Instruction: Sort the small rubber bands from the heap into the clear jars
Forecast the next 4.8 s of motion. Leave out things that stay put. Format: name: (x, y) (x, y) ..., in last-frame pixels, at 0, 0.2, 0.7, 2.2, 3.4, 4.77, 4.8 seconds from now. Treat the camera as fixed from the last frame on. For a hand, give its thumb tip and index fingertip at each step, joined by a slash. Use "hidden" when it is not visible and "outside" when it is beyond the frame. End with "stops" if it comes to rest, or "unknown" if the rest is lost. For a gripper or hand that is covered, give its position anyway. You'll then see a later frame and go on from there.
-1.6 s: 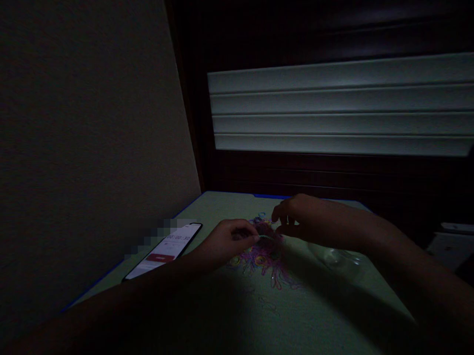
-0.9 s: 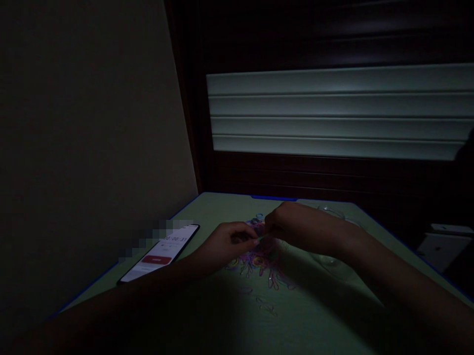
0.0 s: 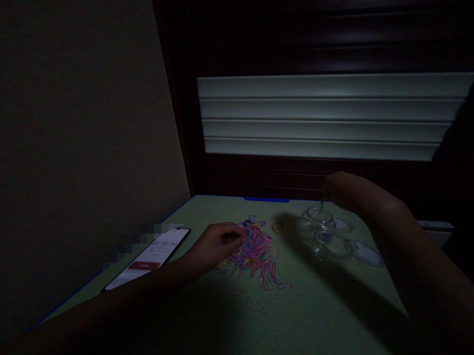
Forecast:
yellow rubber band: hidden hidden hidden (235, 244) (251, 234) stops
left hand: (244, 239)/(247, 242) (244, 240)/(247, 242) (242, 238)/(246, 240) (231, 241)/(234, 245) (247, 237)/(246, 237) stops
right hand: (331, 194)/(326, 196) (331, 196)/(326, 198) (324, 201)/(324, 202) (266, 231)/(267, 233) (254, 213)/(246, 209) (255, 242)/(250, 235) (255, 241)/(250, 235)

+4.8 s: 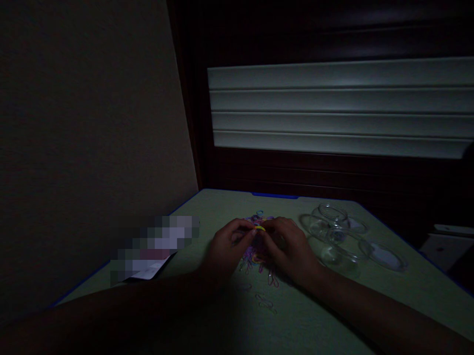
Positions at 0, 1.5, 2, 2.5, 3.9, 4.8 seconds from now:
yellow rubber band: (260, 228) (305, 175) (327, 201) (334, 210) (322, 221) (322, 221)
right hand: (265, 236)/(259, 229) (316, 180)/(309, 175) (330, 196)/(327, 201) (338, 206)/(334, 210) (314, 203)/(310, 204) (278, 227)/(275, 234)

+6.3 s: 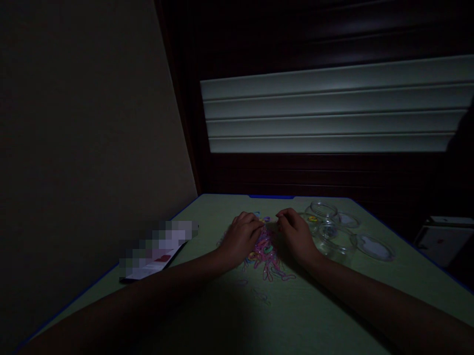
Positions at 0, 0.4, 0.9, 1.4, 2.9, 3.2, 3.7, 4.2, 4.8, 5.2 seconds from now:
light pink rubber band: hidden hidden hidden (257, 220) (267, 217) (269, 212) (300, 181) (325, 202) hidden hidden
left hand: (262, 230)/(267, 227) (257, 219)/(261, 219) (253, 214)/(256, 213) (256, 216)/(258, 216) (261, 221)/(264, 221) stops
right hand: (281, 216)/(278, 218) (281, 216)/(277, 219) (280, 215)/(276, 219) (274, 218)/(270, 221) (274, 216)/(270, 216) (276, 212)/(270, 212) (307, 180)/(301, 179) (331, 199)/(326, 201) (327, 199)/(320, 201) (292, 212)/(285, 213)

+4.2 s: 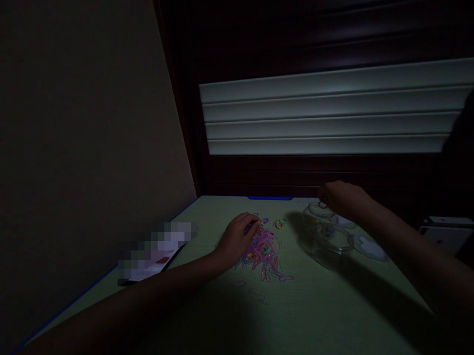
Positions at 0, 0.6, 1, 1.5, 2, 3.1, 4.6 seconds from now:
orange rubber band: hidden hidden hidden hidden hidden (260, 222) (278, 206)
right hand: (329, 200)/(324, 202) (325, 200)/(318, 201) (290, 213)/(284, 214) (275, 233)/(276, 230) (274, 233)/(274, 229) (264, 225)/(263, 223) (286, 208)/(281, 208)

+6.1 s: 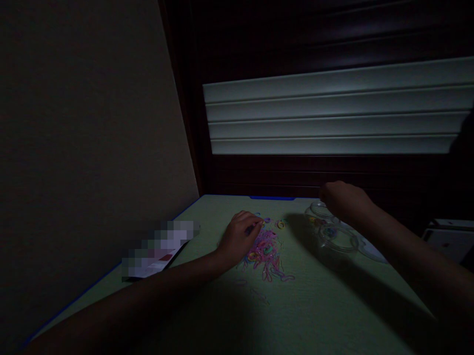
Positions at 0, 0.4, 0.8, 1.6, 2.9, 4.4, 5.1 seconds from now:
pink rubber band: hidden hidden hidden hidden hidden (266, 224) (286, 192)
left hand: (262, 224)/(265, 224) (262, 224)/(265, 224) (260, 223)/(264, 224) (261, 212)/(261, 216) (255, 227)/(258, 228) (267, 223)/(266, 223) (262, 221)/(262, 222)
right hand: (328, 199)/(324, 200) (315, 197)/(316, 200) (277, 233)/(274, 232) (275, 226)/(272, 229) (274, 227)/(271, 231) (271, 224)/(267, 224) (292, 192)/(288, 191)

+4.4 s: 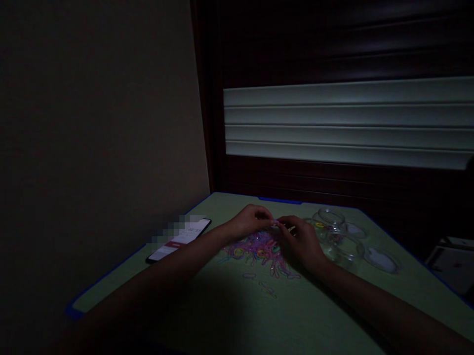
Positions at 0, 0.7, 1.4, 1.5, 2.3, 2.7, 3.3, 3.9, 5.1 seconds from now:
pink rubber band: (275, 224) (297, 195) (334, 208) (332, 208) hidden hidden hidden hidden hidden
left hand: (276, 223)/(275, 223) (271, 221)/(271, 222) (272, 222)/(272, 223) (271, 222)/(271, 222) (266, 220)/(266, 222) (268, 222)/(267, 224) (268, 218)/(271, 219) (271, 213)/(272, 214) (279, 220)/(280, 221)
right hand: (281, 224)/(276, 223) (303, 196)/(298, 194) (340, 204)/(336, 207) (339, 205)/(335, 208) (308, 212)/(309, 216) (291, 228)/(291, 230) (292, 222)/(292, 225) (288, 213)/(285, 214) (286, 219)/(283, 221)

